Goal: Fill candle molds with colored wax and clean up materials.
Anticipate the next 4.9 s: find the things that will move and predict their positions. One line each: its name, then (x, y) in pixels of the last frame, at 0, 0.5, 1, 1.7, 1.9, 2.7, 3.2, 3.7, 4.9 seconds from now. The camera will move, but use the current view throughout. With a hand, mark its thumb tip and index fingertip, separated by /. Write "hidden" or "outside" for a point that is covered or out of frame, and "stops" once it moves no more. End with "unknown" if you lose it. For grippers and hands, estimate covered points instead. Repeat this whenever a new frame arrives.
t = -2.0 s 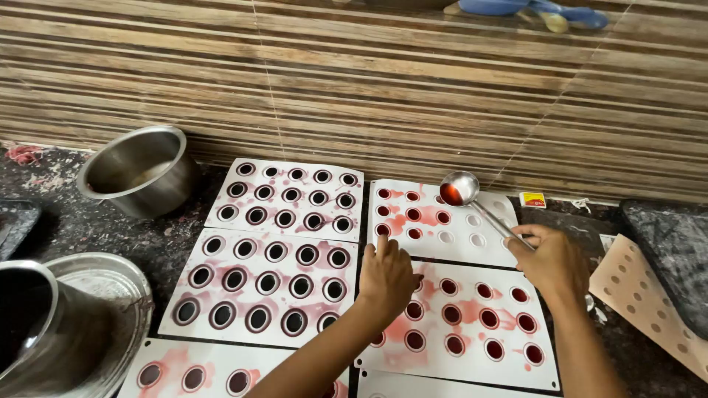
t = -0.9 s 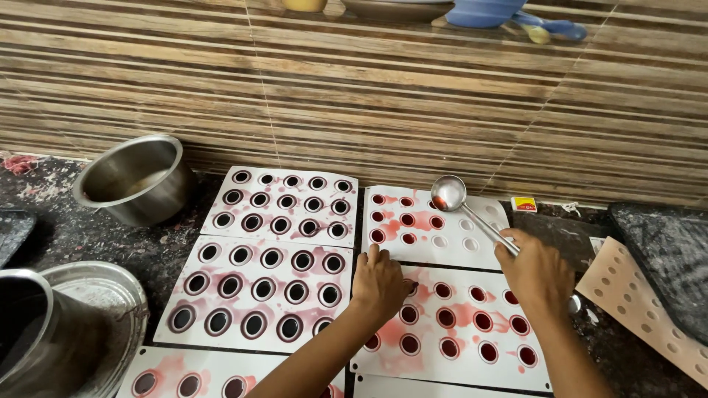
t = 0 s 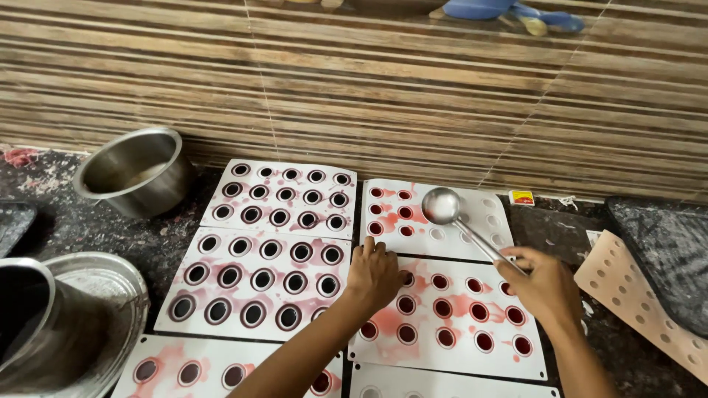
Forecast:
steel ladle: (470, 233) (474, 250) (416, 225) (11, 317) (35, 309) (109, 278) (280, 250) (486, 257) (486, 253)
left hand: (409, 276)/(384, 262) (399, 278)/(384, 264) (311, 301)/(304, 274) (101, 397)/(83, 377) (105, 389)/(92, 369) (158, 372)/(155, 351) (243, 350)/(247, 333) (421, 285)/(407, 265) (430, 272)/(411, 257)
right hand: (498, 267)/(502, 255) (505, 294)/(511, 280) (447, 266)/(451, 250) (42, 320)/(49, 294) (61, 310)/(72, 287) (156, 285)/(166, 273) (320, 276)/(324, 264) (519, 291)/(520, 283) (516, 288)/(520, 279)

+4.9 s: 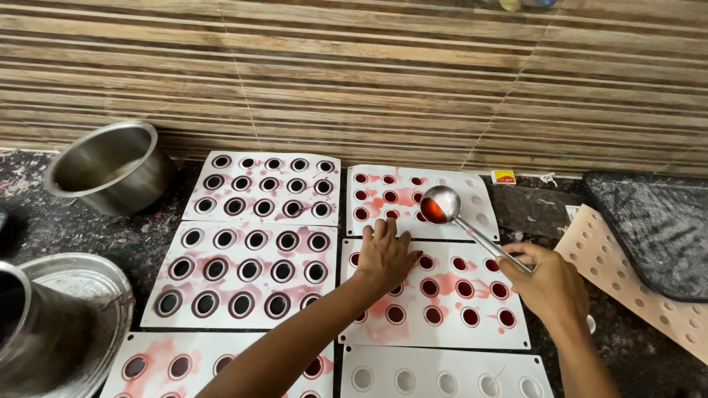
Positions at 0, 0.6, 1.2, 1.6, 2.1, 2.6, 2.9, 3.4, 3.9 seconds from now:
steel ladle: (471, 231) (470, 233) (450, 228) (434, 229) (449, 230) (503, 235) (495, 228) (488, 236) (341, 209)
left hand: (418, 254)/(400, 240) (396, 251)/(384, 230) (340, 256)/(330, 233) (311, 267)/(311, 246) (327, 258)/(327, 240) (423, 258)/(411, 235) (434, 258)/(414, 241) (427, 253)/(408, 231) (142, 326)/(117, 309)
right hand: (501, 263)/(505, 255) (496, 265)/(501, 252) (478, 258)/(482, 247) (462, 258)/(468, 241) (476, 258)/(479, 249) (527, 270)/(534, 257) (521, 265)/(532, 254) (522, 276)/(528, 266) (381, 247)/(383, 237)

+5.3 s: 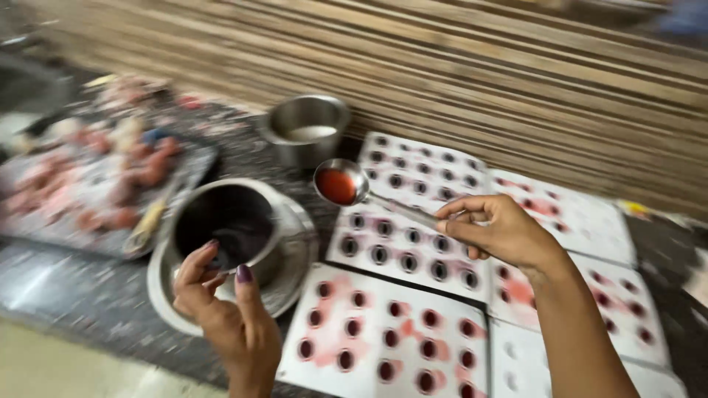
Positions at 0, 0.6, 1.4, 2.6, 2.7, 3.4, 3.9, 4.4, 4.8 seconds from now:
steel ladle: (394, 207) (666, 275) (664, 274) (654, 267) (658, 264) (662, 250) (641, 249) (558, 188) (304, 198)
left hand: (242, 268)/(212, 248) (572, 287)/(565, 257) (603, 281)/(578, 248) (599, 275)/(569, 245) (599, 276)/(568, 246) (597, 275)/(567, 243) (596, 274)/(572, 237) (453, 257)/(450, 240) (422, 267)/(417, 249)
right hand: (442, 229)/(439, 224) (703, 313)/(703, 306) (693, 311)/(694, 305) (682, 305)/(684, 301) (684, 300)/(685, 297) (682, 284)/(692, 276) (671, 285)/(675, 278) (601, 226)/(602, 212) (338, 205)/(340, 184)

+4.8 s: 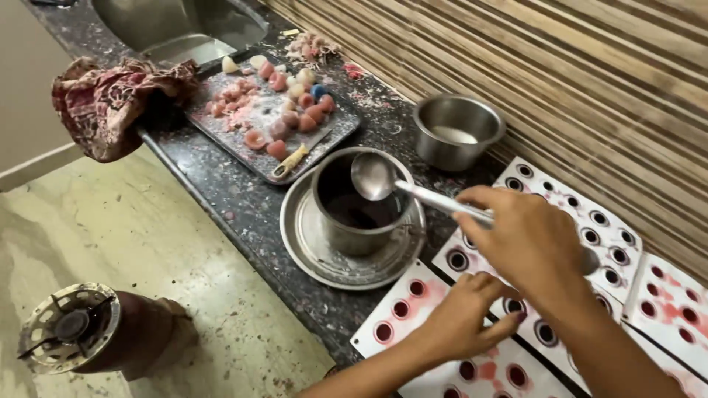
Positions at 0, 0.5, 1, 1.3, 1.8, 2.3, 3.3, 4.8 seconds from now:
steel ladle: (426, 197) (389, 207) (508, 228) outside outside outside outside outside
left hand: (515, 322)/(516, 300) (504, 314)/(508, 294) (532, 349)/(539, 331) (580, 383)/(593, 369) outside outside/(706, 387) outside/(698, 390) outside/(695, 391)
right hand: (458, 219)/(467, 198) (419, 218)/(427, 214) (567, 270)/(558, 262) outside outside outside outside outside

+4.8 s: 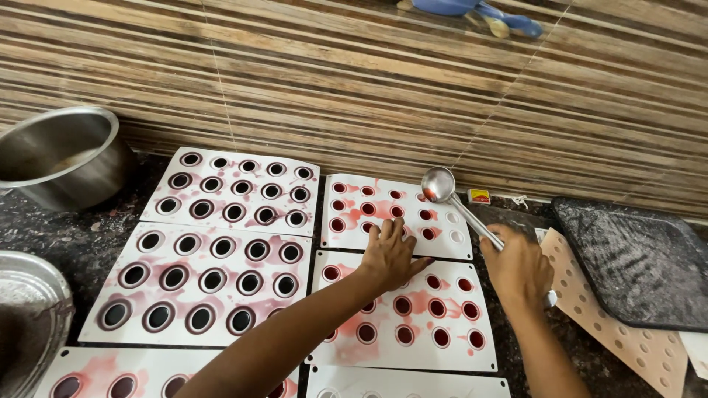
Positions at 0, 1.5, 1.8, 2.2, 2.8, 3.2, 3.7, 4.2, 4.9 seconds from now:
steel ladle: (467, 213) outside outside outside (381, 226) (469, 222) (469, 219) (471, 220) (476, 224)
left hand: (429, 261)/(404, 245) (75, 371)/(62, 351) (52, 381)/(45, 357) (60, 376)/(57, 350) (227, 315)/(229, 289) (352, 290)/(337, 266) (356, 270)/(337, 256) (361, 268)/(341, 252) (365, 265)/(344, 252)
right hand: (483, 241)/(490, 231) outside outside (14, 294)/(40, 281) (410, 261)/(412, 249) (486, 245)/(492, 241) (485, 242)/(491, 236) (488, 242)/(494, 232) (491, 251)/(496, 244)

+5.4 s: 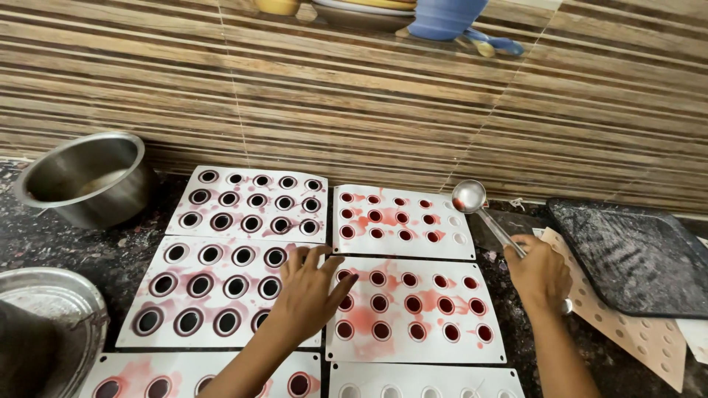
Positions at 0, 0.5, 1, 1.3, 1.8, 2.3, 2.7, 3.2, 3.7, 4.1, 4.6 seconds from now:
steel ladle: (492, 224) (486, 217) (396, 196) (213, 236) outside outside (40, 306) (74, 303) (257, 254) (465, 256) (501, 233)
left hand: (351, 280)/(339, 261) (285, 321)/(278, 294) (181, 344)/(168, 323) (129, 387)/(105, 357) (78, 395)/(78, 362) (68, 386)/(80, 354) (70, 386)/(79, 355) (79, 385)/(90, 353) (198, 358)/(203, 327) (360, 332)/(353, 299) (429, 277)/(409, 253)
right hand: (507, 250)/(513, 242) (501, 243)/(507, 235) (424, 226)/(426, 215) (256, 254)/(264, 236) (12, 311)/(24, 288) (38, 318)/(53, 303) (91, 300)/(108, 291) (122, 300)/(135, 292) (299, 269)/(304, 263) (495, 287)/(495, 280) (521, 256)/(524, 253)

